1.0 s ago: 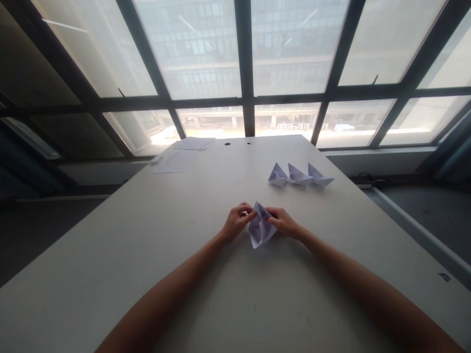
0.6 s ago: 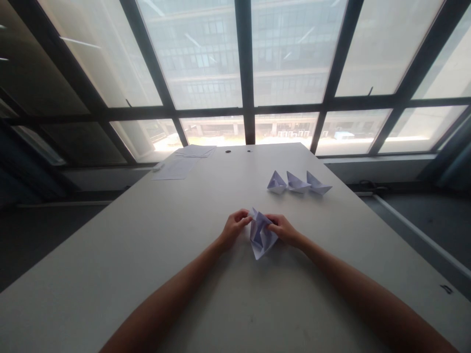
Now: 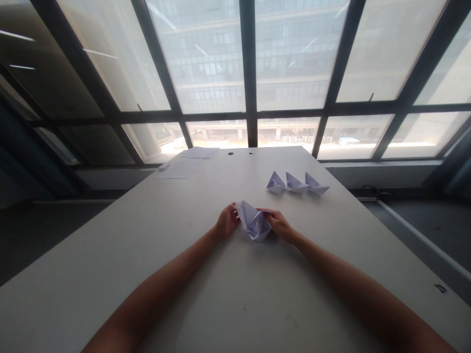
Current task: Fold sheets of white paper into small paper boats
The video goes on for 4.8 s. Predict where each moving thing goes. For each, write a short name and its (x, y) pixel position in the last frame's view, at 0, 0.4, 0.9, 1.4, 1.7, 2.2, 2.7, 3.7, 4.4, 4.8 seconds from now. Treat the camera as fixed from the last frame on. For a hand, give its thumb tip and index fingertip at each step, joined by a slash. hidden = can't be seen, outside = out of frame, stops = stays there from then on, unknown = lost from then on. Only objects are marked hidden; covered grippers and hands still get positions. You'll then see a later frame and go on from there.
white paper boat / creased sheet: (254, 222) (258, 220) (257, 212) (253, 211) (257, 209) (249, 214) (257, 212) (254, 210) (253, 218) (254, 220)
left hand: (240, 209)/(238, 210) (254, 212)/(251, 203) (252, 213)/(253, 216) (248, 204)/(247, 214) (256, 213)/(248, 216) (252, 218)/(249, 215) (252, 209)/(252, 210) (247, 211)/(251, 206) (251, 212)/(252, 214) (251, 213)/(250, 218)
right hand: (262, 213)/(256, 214) (264, 210)/(260, 217) (267, 208)/(261, 208) (258, 220)/(258, 206) (264, 214)/(263, 205) (260, 224)/(254, 212) (265, 209)/(266, 216) (267, 206)/(268, 213) (267, 205)/(266, 210) (267, 204)/(266, 206)

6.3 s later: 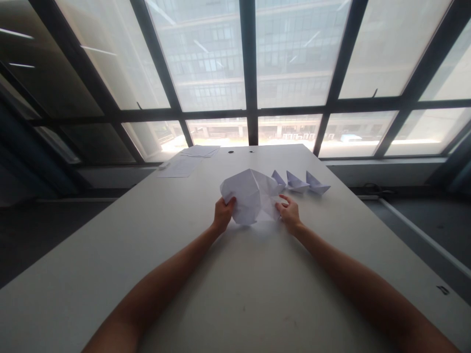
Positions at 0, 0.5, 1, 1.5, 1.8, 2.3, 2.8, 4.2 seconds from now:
white paper boat / creased sheet: (251, 196) (247, 212) (244, 238) (241, 230) (238, 232) (236, 228) (229, 231) (231, 245)
white paper boat / creased sheet: (278, 179) (278, 179) (278, 179) (278, 179) (278, 179) (278, 179) (278, 179) (255, 189)
left hand: (237, 197)/(236, 198) (224, 206)/(213, 190) (249, 229)/(255, 214) (244, 219)/(238, 207) (241, 212)/(238, 200) (241, 214)/(238, 204) (242, 216)/(236, 203) (247, 198)/(245, 189)
right hand: (276, 203)/(278, 196) (278, 203)/(275, 195) (272, 209)/(269, 204) (251, 235)/(248, 220) (248, 240)/(245, 227) (246, 248)/(242, 227) (242, 253)/(234, 234) (266, 195)/(264, 195)

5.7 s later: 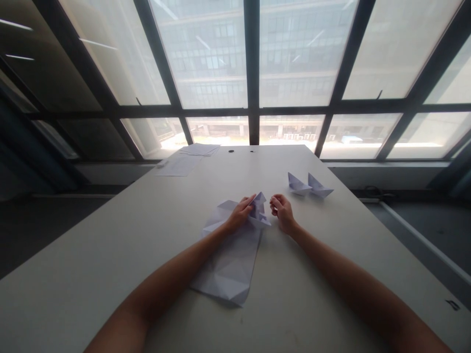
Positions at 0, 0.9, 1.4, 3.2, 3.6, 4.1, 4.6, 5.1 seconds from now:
white paper boat / creased sheet: (258, 211) (254, 201) (254, 201) (256, 210) (263, 205) (265, 201) (261, 190) (254, 204)
left hand: (254, 205)/(259, 195) (242, 201)/(243, 187) (243, 196)/(247, 189) (238, 190)/(244, 193) (250, 196)/(242, 189) (255, 216)/(253, 218) (232, 193)/(234, 196) (243, 199)/(243, 202)
right hand: (272, 199)/(273, 200) (271, 204)/(271, 208) (272, 207)/(273, 203) (268, 202)/(271, 213) (273, 199)/(275, 209) (277, 197)/(276, 204) (281, 194)/(281, 206) (272, 199)/(274, 208)

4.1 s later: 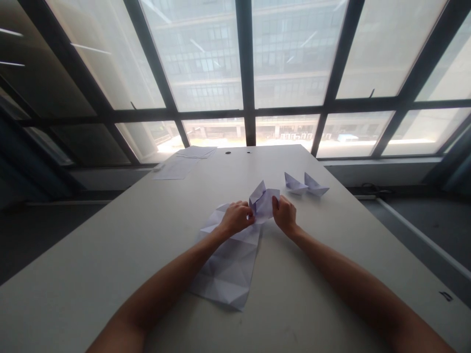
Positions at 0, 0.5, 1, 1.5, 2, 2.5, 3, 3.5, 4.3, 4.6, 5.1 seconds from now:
white paper boat / creased sheet: (263, 202) (258, 191) (252, 205) (251, 203) (251, 205) (248, 225) (251, 214) (249, 201) (255, 192) (251, 196) (248, 203)
left hand: (253, 217)/(252, 219) (230, 195)/(232, 197) (241, 200)/(241, 204) (235, 192)/(235, 198) (241, 194)/(240, 197) (247, 200)/(247, 196) (241, 193)/(237, 189) (230, 187)/(225, 182) (238, 195)/(229, 184) (224, 188)/(222, 175) (218, 195)/(219, 192)
right hand: (274, 198)/(274, 205) (279, 194)/(279, 206) (270, 200)/(272, 209) (273, 197)/(271, 202) (273, 199)/(271, 206) (261, 210)/(258, 208) (273, 198)/(279, 208) (265, 208)/(267, 200) (271, 202)/(271, 199) (276, 200)/(276, 199) (271, 199)/(272, 199)

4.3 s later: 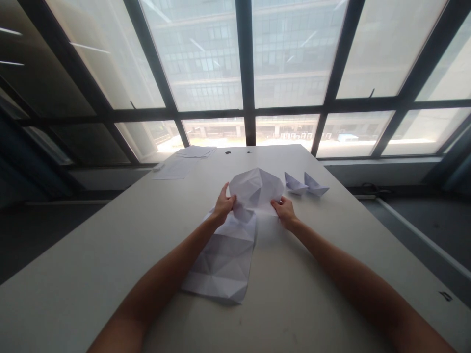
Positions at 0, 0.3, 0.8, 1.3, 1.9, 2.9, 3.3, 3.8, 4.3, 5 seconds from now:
white paper boat / creased sheet: (255, 191) (250, 195) (247, 203) (221, 247) (222, 253) (210, 241) (204, 232) (211, 240) stops
white paper boat: (294, 184) (294, 184) (294, 184) (294, 184) (294, 184) (294, 184) (294, 184) (291, 183) (256, 192) (261, 217)
left hand: (238, 194)/(229, 184) (224, 187)/(221, 175) (218, 195)/(218, 191) (181, 267)/(195, 258) (242, 239)/(249, 224) (253, 209)/(248, 199) (252, 206)/(250, 198) (251, 205)/(253, 198) (251, 199)/(244, 185) (257, 205)/(262, 197)
right hand: (271, 201)/(271, 199) (276, 199)/(275, 199) (271, 198)/(271, 199) (240, 206)/(243, 205) (238, 209)/(235, 200) (212, 255)/(211, 233) (201, 306)/(194, 290) (291, 189)/(288, 185) (259, 208)/(259, 211) (258, 203)/(258, 207)

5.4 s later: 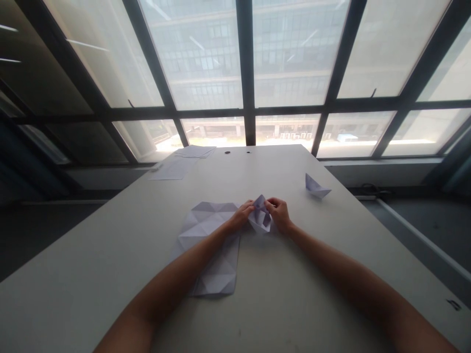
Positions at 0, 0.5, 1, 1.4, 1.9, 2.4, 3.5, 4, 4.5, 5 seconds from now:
white paper boat: (260, 217) (259, 215) (248, 200) (249, 201) (253, 199) (261, 215) (258, 218) (256, 213) (260, 211) (260, 209)
left hand: (255, 206)/(262, 205) (254, 207)/(261, 204) (239, 199)/(236, 184) (238, 198)/(235, 185) (244, 199)/(241, 188) (256, 207)/(260, 203) (256, 206)/(255, 208) (237, 196)/(241, 195) unknown
right hand: (265, 202)/(265, 206) (270, 199)/(271, 202) (258, 211)/(259, 215) (264, 206)/(264, 210) (271, 201)/(273, 202) (262, 205)/(262, 207) (263, 206)/(262, 213) (266, 202)/(263, 208) (275, 195)/(272, 201) (277, 192)/(272, 195)

